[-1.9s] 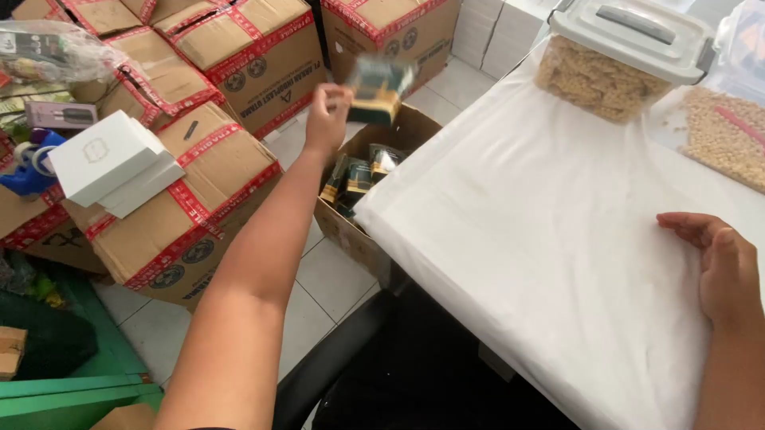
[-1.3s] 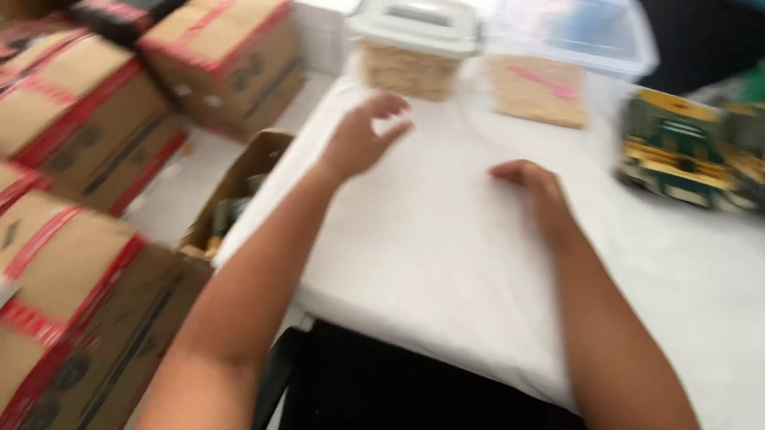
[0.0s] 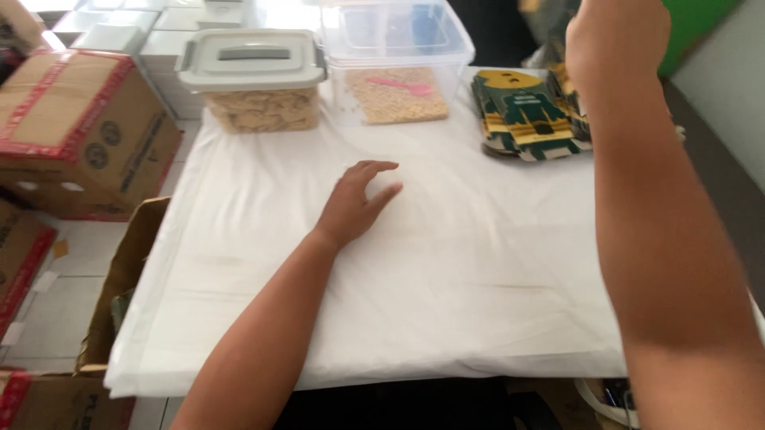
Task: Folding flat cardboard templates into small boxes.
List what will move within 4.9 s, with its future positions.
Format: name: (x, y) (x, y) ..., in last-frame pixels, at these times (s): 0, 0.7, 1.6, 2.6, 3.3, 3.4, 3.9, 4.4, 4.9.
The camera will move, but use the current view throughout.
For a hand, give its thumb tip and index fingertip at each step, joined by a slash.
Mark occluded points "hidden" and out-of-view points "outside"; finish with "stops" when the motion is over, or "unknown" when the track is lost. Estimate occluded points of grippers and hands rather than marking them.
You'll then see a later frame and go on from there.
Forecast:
green and gold cardboard box template: (552, 24) (399, 132) (389, 136) (412, 157) (406, 171) (406, 173) (393, 167) (402, 156) (405, 152)
left hand: (399, 184)/(396, 164) (374, 166)/(369, 150) (387, 167)/(362, 140) (412, 204)/(375, 126) (384, 181)/(380, 165) (382, 179)/(380, 165) (370, 162)/(356, 117) (395, 193)/(393, 152) (394, 183)/(395, 150)
right hand: (595, 15)/(603, 15) (432, 145)/(434, 122) (403, 161)/(411, 134) (411, 172)/(425, 139) (406, 177)/(398, 159) (408, 176)/(402, 158) (421, 186)/(406, 153) (395, 195)/(406, 158) (397, 177)/(405, 162)

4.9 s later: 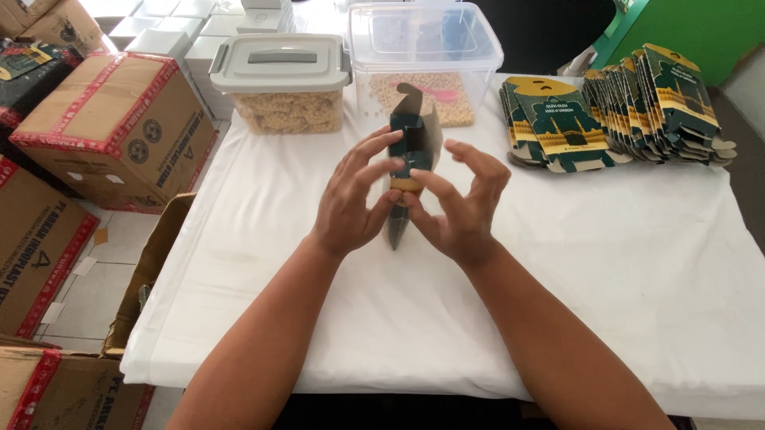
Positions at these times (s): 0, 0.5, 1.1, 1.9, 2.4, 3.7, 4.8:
green and gold cardboard box template: (409, 161) (409, 160) (420, 156) (419, 177) (412, 167) (409, 155) (421, 173)
left hand: (402, 192)/(404, 158) (400, 195)/(400, 170) (382, 174)/(379, 136) (410, 201)/(411, 166) (418, 204)/(410, 174) (385, 178)/(380, 146) (407, 188)/(413, 161)
right hand: (406, 186)/(415, 171) (401, 196)/(415, 177) (440, 169)/(449, 148) (442, 189)/(433, 174) (420, 190)/(422, 179) (430, 178)/(433, 157) (414, 173)/(421, 180)

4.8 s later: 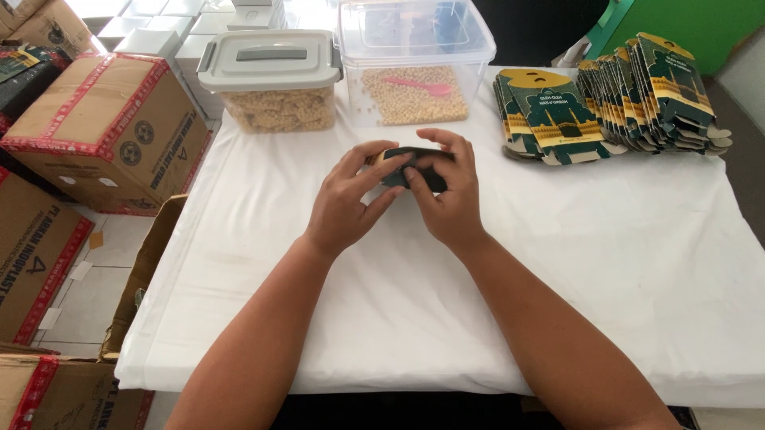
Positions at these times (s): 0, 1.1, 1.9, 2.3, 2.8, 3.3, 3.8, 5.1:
green and gold cardboard box template: (414, 168) (393, 171) (383, 168) (383, 149) (390, 150) (378, 151) (391, 168) (403, 172)
left hand: (400, 185)/(405, 157) (392, 181)/(392, 173) (396, 186)/(389, 176) (389, 171)/(373, 138) (363, 154)/(359, 136) (348, 153)/(336, 121) (398, 221)/(373, 119) (408, 210)/(388, 168)
right hand: (407, 169)/(414, 176) (416, 179)/(403, 161) (395, 188)/(396, 153) (406, 170)/(412, 145) (423, 159)/(435, 132) (397, 180)/(439, 134) (392, 238)/(406, 165) (408, 179)/(412, 151)

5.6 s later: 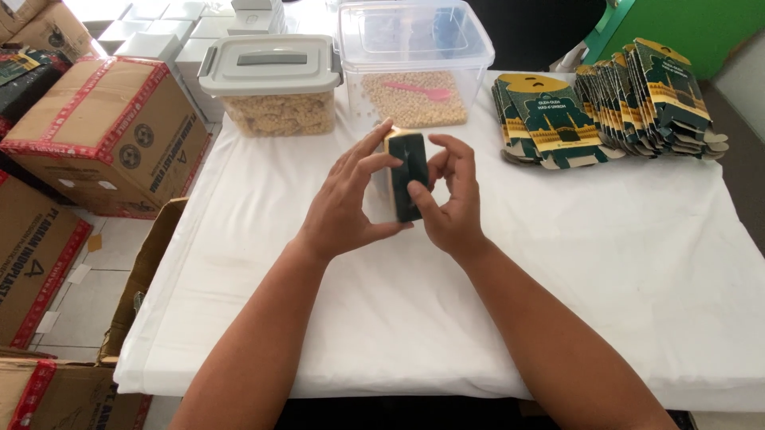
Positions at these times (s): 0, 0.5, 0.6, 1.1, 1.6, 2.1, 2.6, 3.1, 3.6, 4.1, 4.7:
green and gold cardboard box template: (406, 174) (397, 174) (400, 172) (399, 181) (405, 148) (423, 132) (398, 169) (399, 173) (398, 175) (390, 180) (393, 179)
left hand: (413, 224)/(399, 167) (388, 191)/(373, 142) (392, 189)/(374, 151) (397, 205)/(380, 162) (377, 169)/(344, 129) (368, 158)/(328, 125) (403, 197)/(367, 139) (415, 202)/(375, 127) (415, 205)/(379, 131) (373, 173)/(352, 137) (388, 180)/(381, 158)
right hand: (414, 182)/(435, 139) (395, 192)/(422, 145) (405, 188)/(436, 138) (397, 201)/(420, 164) (421, 166)/(489, 120) (432, 152)/(493, 118) (407, 174)/(431, 130) (459, 157)/(434, 148) (445, 171)/(424, 144) (413, 171)/(405, 151) (408, 180)/(416, 150)

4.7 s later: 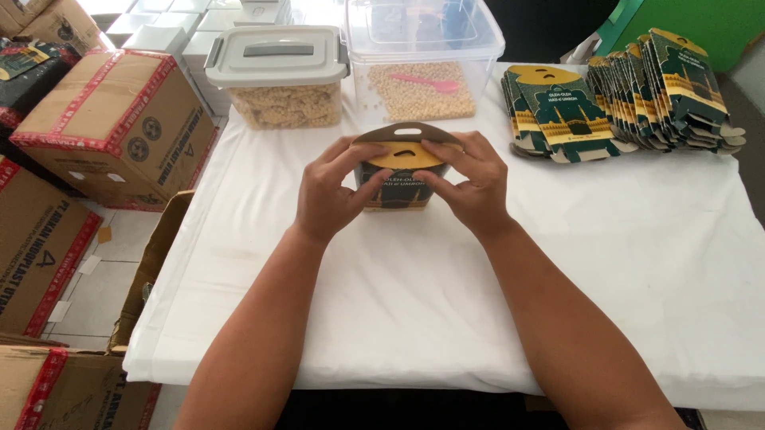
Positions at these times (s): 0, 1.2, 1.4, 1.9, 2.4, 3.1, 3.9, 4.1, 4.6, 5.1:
green and gold cardboard box template: (400, 171) (399, 174) (400, 176) (401, 176) (402, 173) (98, 174) hidden hidden hidden hidden
green and gold cardboard box template: (568, 113) (568, 113) (568, 113) (568, 113) (568, 113) (568, 113) (568, 113) (568, 113) (557, 103) (501, 115)
left hand: (395, 172)/(388, 150) (382, 163)/(368, 164) (383, 164)/(371, 166) (383, 161)/(390, 160) (401, 185)/(339, 99) (81, 203)/(70, 203) (348, 166)/(344, 137) (407, 206)/(405, 180) (408, 207)/(403, 178) (402, 179)/(397, 159)
right hand: (415, 173)/(424, 142) (406, 170)/(437, 161) (385, 187)/(405, 143) (423, 170)/(422, 151) (441, 160)/(438, 133) (399, 209)/(392, 189) (401, 190)/(401, 173) (472, 130)/(477, 126) (556, 113)/(571, 110) unknown

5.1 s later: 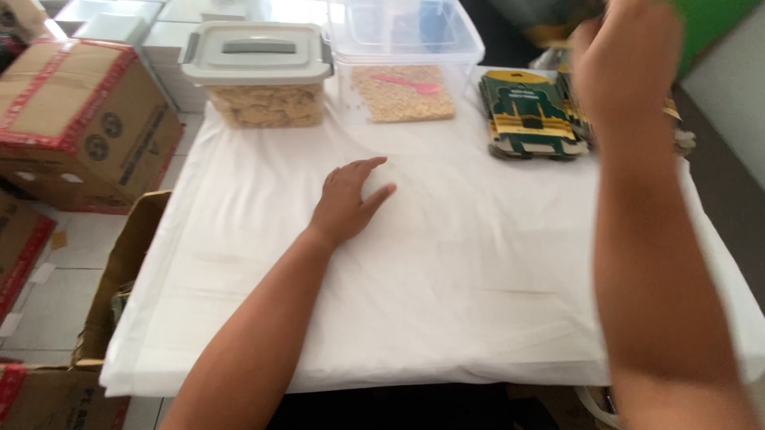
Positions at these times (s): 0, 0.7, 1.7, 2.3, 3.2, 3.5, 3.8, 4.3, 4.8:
green and gold cardboard box template: (482, 120) (378, 144) (396, 163) (393, 168) (398, 151) (402, 151) (400, 151) (399, 149) (393, 157)
left hand: (389, 181)/(383, 161) (355, 145)/(356, 143) (405, 197)/(342, 118) (375, 177)/(378, 162) (387, 190)/(394, 144) (390, 187)/(393, 156) (390, 181)/(383, 139) (388, 184)/(387, 168) (372, 180)/(334, 110)

